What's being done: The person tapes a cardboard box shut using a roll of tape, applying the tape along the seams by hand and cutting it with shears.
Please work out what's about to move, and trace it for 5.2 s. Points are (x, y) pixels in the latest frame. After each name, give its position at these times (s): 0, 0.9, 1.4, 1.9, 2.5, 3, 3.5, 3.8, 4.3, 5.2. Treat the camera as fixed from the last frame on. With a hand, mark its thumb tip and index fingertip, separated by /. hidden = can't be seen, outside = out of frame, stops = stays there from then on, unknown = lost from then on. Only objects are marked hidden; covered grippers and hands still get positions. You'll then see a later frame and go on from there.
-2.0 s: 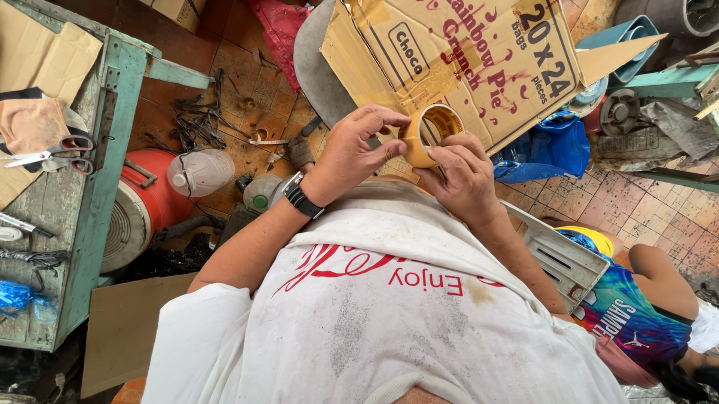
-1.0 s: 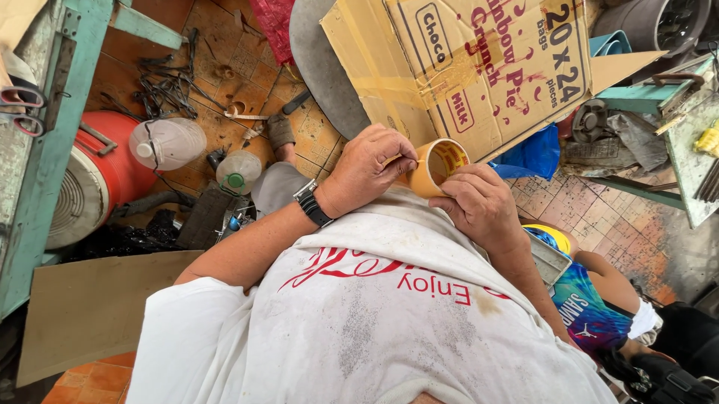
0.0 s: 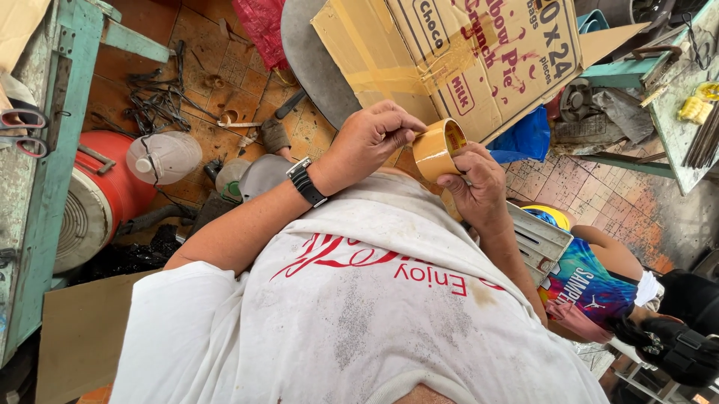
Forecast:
roll of brown packing tape: (439, 149) (451, 135) (455, 129) (458, 127) (454, 129) (456, 130) (472, 126) (475, 129) (469, 136) (486, 141)
left hand: (416, 128)/(420, 127) (424, 118)/(419, 120) (426, 109)/(424, 114) (438, 114)/(437, 107) (436, 114)/(429, 118) (434, 118)/(424, 120) (440, 116)/(431, 119) (436, 114)/(428, 117) (428, 97)/(424, 103) (412, 87)/(403, 92)
right hand: (438, 178)/(448, 169) (440, 167)/(454, 156) (447, 161)/(458, 151) (450, 157)/(462, 149) (445, 161)/(457, 152) (447, 159)/(460, 150) (459, 151)/(474, 145) (461, 142)/(477, 148) (458, 171)/(483, 145) (480, 163)/(513, 117)

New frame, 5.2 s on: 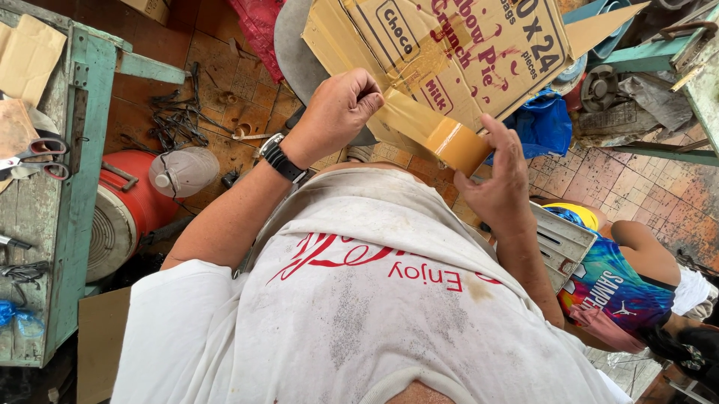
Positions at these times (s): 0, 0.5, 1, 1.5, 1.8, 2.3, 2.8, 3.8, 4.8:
roll of brown packing tape: (458, 146) (484, 149) (483, 156) (530, 77) (500, 54) (493, 60) stops
torn strip of brown tape: hidden (316, 76) (328, 85) (341, 83) (331, 86) (346, 84) hidden hidden hidden
left hand: (381, 97)/(373, 103) (313, 54)/(309, 64) (329, 56)/(322, 63) (335, 52)/(326, 59) (324, 56)/(320, 62) (344, 44)/(339, 47) (358, 23)/(358, 29) (357, 37)/outside (337, 51)/(330, 42)
right hand: (459, 168)/(483, 121) (475, 163)/(491, 137) (472, 166)/(483, 151) (559, 63)/(562, 45) (522, 51)/(544, 12) (403, 83)/(400, 56) (413, 64)/(407, 41) (397, 71)/(391, 40) (358, 67)/(380, 10)

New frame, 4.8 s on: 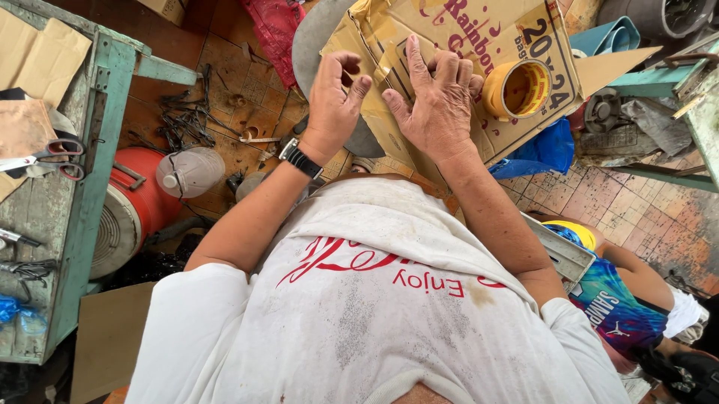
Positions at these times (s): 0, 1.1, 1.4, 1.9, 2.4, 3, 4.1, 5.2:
roll of brown packing tape: (516, 90) (516, 90) (516, 90) (516, 90) (516, 90) (515, 96) (496, 119) (486, 142)
left hand: (369, 73)/(362, 64) (383, 70)/(362, 78) (364, 74)/(357, 74) (349, 68)/(345, 57) (375, 77)/(396, 66) (422, 93)/(443, 78) (493, 147)/(486, 133) (462, 132)/(468, 117)
right hand: (387, 89)/(414, 38) (388, 87)/(413, 36) (384, 91)/(409, 41) (384, 108)/(396, 57) (422, 126)/(420, 119) (514, 126)/(523, 119) (504, 136)/(497, 134) (480, 152)/(495, 115)

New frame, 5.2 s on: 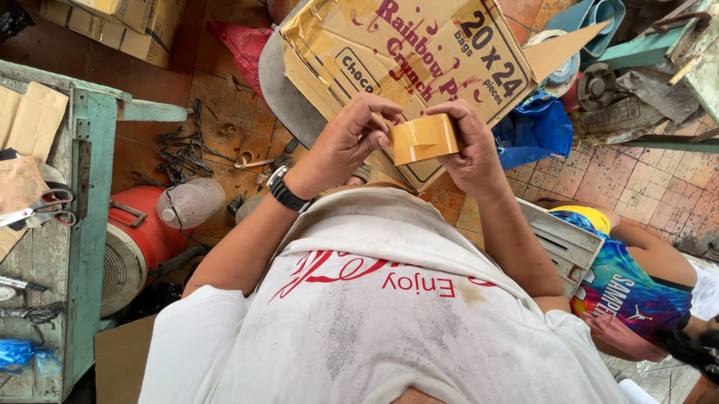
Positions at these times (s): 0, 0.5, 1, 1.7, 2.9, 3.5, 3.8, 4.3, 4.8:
roll of brown packing tape: (425, 138) (422, 142) (424, 135) (411, 109) (334, 41) (347, 38) (348, 40) (352, 37) (360, 28)
left hand: (390, 133)/(396, 117) (391, 131)/(392, 131) (368, 128)/(369, 133) (333, 124)/(335, 129) (298, 76)/(298, 85) (287, 77)/(278, 66) (323, 78)/(305, 26) (317, 71)/(303, 34) (322, 69)/(304, 33)
right hand: (421, 149)/(428, 111) (420, 136)/(430, 113) (418, 134)/(420, 112) (422, 100)/(411, 73) (347, 27)/(308, 0) (364, 22)/(344, 7) (353, 27)/(341, 21) (370, 21)/(349, 14) (375, 17)/(356, 3)

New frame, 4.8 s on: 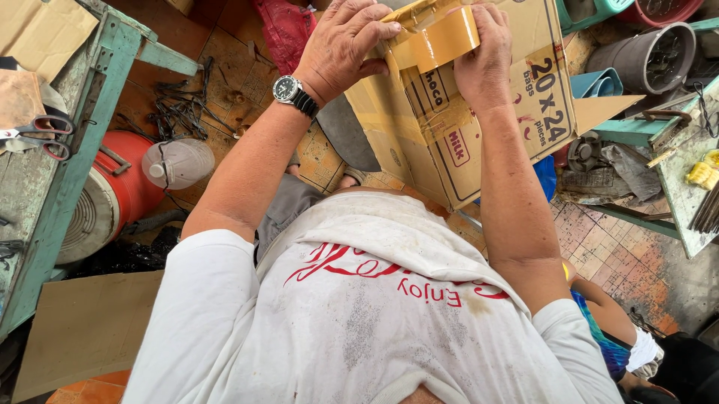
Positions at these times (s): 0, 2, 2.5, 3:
roll of brown packing tape: (444, 39) (447, 62) stops
scissors with black and red handles: (29, 132) (24, 140) (77, 104) (398, 140)
left hand: (393, 66)/(394, 28) (25, 130)/(5, 134) (105, 100)/(102, 88) (384, 134)/(384, 115)
right hand: (462, 33)/(451, 15) (381, 194)/(374, 183) (348, 193)/(338, 173) (402, 175)/(403, 155)

